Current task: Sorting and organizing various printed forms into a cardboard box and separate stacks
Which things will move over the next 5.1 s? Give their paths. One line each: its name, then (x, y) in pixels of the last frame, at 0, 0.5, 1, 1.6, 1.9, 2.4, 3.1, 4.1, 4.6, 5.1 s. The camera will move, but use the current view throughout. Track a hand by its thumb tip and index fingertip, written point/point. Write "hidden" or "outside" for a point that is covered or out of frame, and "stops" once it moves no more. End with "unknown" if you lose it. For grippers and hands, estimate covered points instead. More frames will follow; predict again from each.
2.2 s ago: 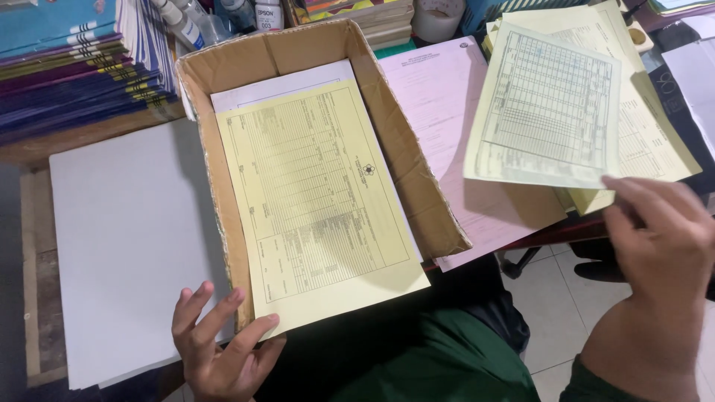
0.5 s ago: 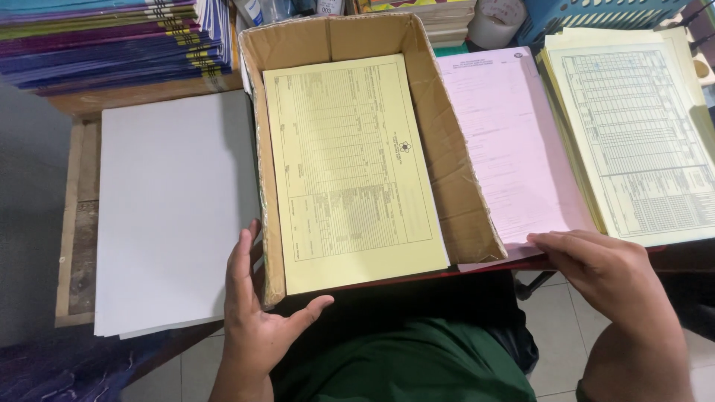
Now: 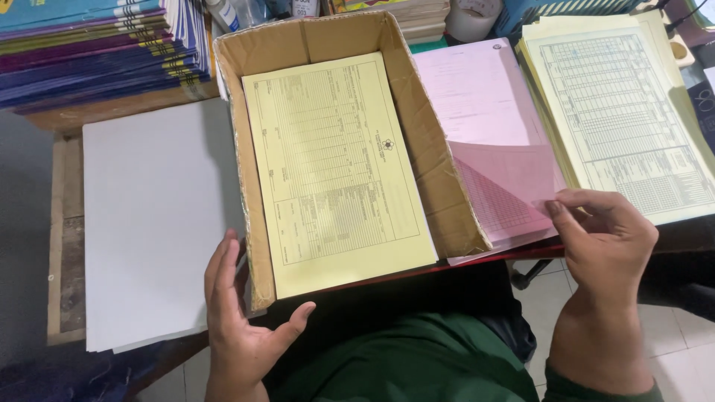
pink sheet with faint print: (492, 140) (442, 170) (403, 163) (352, 164) (344, 164) (349, 201) (472, 169) (342, 180) (326, 169) (322, 173)
left hand: (310, 302)/(230, 245) (370, 290)/(371, 289) (354, 264)/(355, 270) (313, 260)/(314, 283) (300, 258)/(308, 282) (348, 358)/(362, 345) (413, 318)/(416, 314) (390, 295)/(393, 286) (373, 298)/(360, 263) (229, 316)/(217, 296)
right hand: (544, 206)/(559, 197) (430, 280)/(425, 272) (430, 286)/(423, 281) (434, 250)/(434, 259) (424, 247)/(426, 257) (382, 333)/(399, 308) (567, 243)/(567, 196) (420, 258)/(408, 251) (386, 309)/(384, 295) (368, 281)/(356, 275)

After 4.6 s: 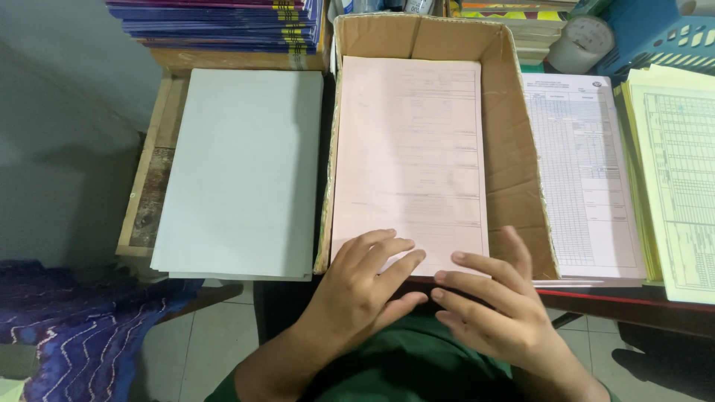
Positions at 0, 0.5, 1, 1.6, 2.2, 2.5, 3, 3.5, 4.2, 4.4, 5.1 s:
blank white sheet: (245, 170) (245, 170) (245, 173) (246, 167) (245, 157) (237, 154) (308, 183) (410, 188) (410, 179) (412, 180) (416, 162)
left hand: (422, 294)/(420, 257) (283, 273)/(277, 252) (275, 284)/(281, 247) (276, 268)/(271, 255) (222, 237)/(217, 245) (190, 247)/(192, 232) (381, 289)/(383, 292) (431, 292)/(431, 291) (420, 277)/(425, 275) (444, 310)/(433, 279) (442, 284)/(441, 248)
right hand: (436, 308)/(437, 293) (418, 277)/(408, 269) (414, 275)/(409, 269) (414, 277)/(409, 269) (415, 281)/(410, 269) (415, 282)/(411, 270) (425, 290)/(425, 272) (469, 266)/(476, 288) (483, 261)/(492, 263) (490, 310)/(493, 263) (557, 255)/(565, 218)

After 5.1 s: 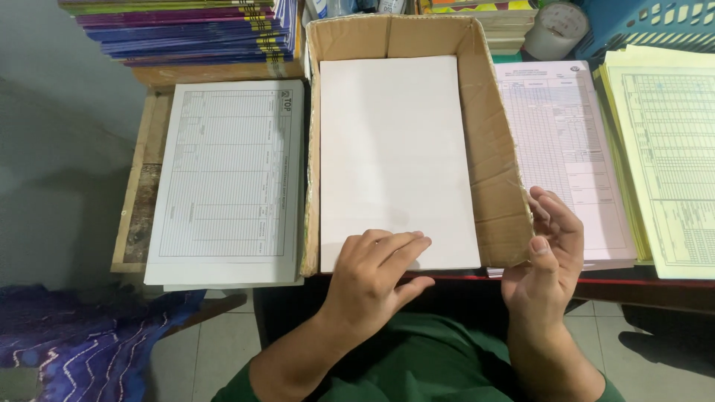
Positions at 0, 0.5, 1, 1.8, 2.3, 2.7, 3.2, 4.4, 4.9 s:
yellow form with dense grid table: (673, 165) (673, 165) (673, 165) outside outside outside outside outside outside
left hand: (431, 278)/(425, 243) (312, 287)/(256, 227) (332, 262)/(337, 225) (345, 264)/(342, 237) (344, 263)/(341, 238) (344, 262)/(342, 238) stops
right hand: (539, 241)/(545, 203) (564, 249)/(565, 192) (648, 194)/(671, 170) (627, 181)/(666, 155) (626, 181)/(660, 154) (623, 179)/(660, 152) (629, 180)/(662, 157) (644, 184)/(643, 170) (646, 182)/(644, 172)

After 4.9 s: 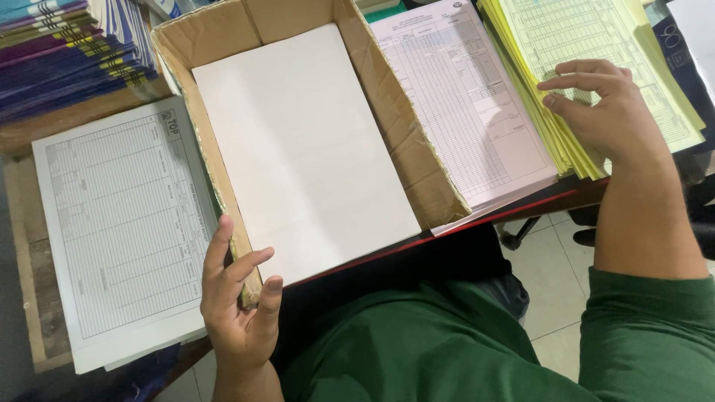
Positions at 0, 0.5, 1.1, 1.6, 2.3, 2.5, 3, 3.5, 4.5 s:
yellow form with dense grid table: (601, 67) (599, 64) (596, 67) (592, 67) (430, 148) (340, 180) (295, 180) (291, 157) (296, 154)
left hand: (276, 278)/(270, 255) (270, 275)/(269, 257) (272, 276)/(271, 257) (274, 274)/(270, 257) (275, 275)/(270, 251) (274, 288)/(262, 239) (256, 313)/(235, 234) (257, 312)/(237, 234) (272, 277)/(252, 245)
right hand: (544, 99)/(541, 89) (548, 100)/(540, 90) (563, 122)/(565, 95) (628, 141)/(635, 138) (391, 243)/(373, 237) (349, 271)/(318, 260) (315, 307)/(279, 293) (323, 277)/(298, 248) (471, 223)/(466, 205)

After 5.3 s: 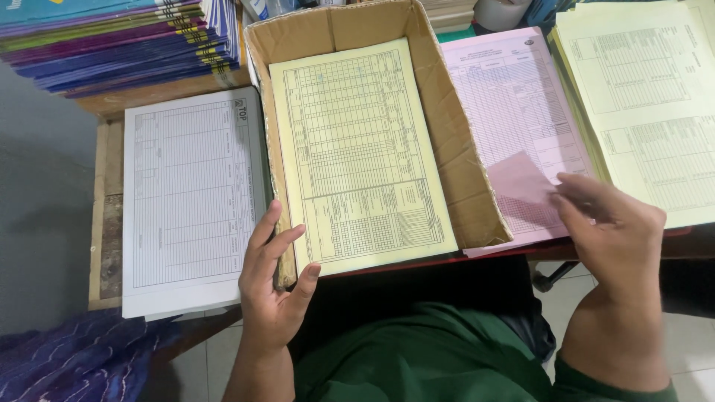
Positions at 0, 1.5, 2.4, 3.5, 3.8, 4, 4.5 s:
pink checklist form with oval logo: (512, 134) (360, 188) (353, 159) (360, 156) stops
left hand: (315, 264)/(304, 232) (302, 288)/(289, 217) (311, 285)/(299, 220) (241, 266)/(237, 231) (249, 287)/(218, 233) (251, 284)/(219, 232) (225, 261)/(225, 259)
right hand: (554, 198)/(562, 178) (358, 267)/(342, 251) (371, 273)/(348, 238) (511, 251)/(529, 245) (471, 270)/(468, 267) (446, 255)/(439, 255) (439, 243)/(431, 247)

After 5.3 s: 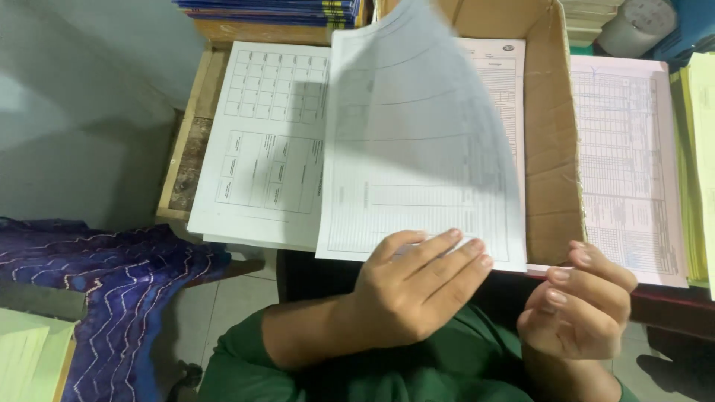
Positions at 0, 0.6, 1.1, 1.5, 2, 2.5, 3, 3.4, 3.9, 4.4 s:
white form with TOP logo: (419, 151) (445, 155) (446, 152) (446, 130) stops
yellow form with two tables: (703, 168) (703, 168) (703, 168) (703, 168) (703, 168) (703, 168) (703, 168) (703, 168) outside outside
left hand: (484, 265)/(486, 258) (482, 256)/(498, 248) (460, 262)/(468, 209) (477, 276)/(454, 204) (421, 281)/(406, 246) (373, 277)/(362, 177) (465, 290)/(449, 216) (395, 278)/(393, 260) (376, 237)/(375, 222) (376, 237)/(376, 225)
right hand: (555, 297)/(554, 295) (615, 283)/(619, 285) (596, 254)/(629, 234) (578, 250)/(605, 226) (577, 252)/(617, 203) (566, 270)/(567, 190) (568, 264)/(587, 197) (702, 243)/outside (705, 225)/outside outside

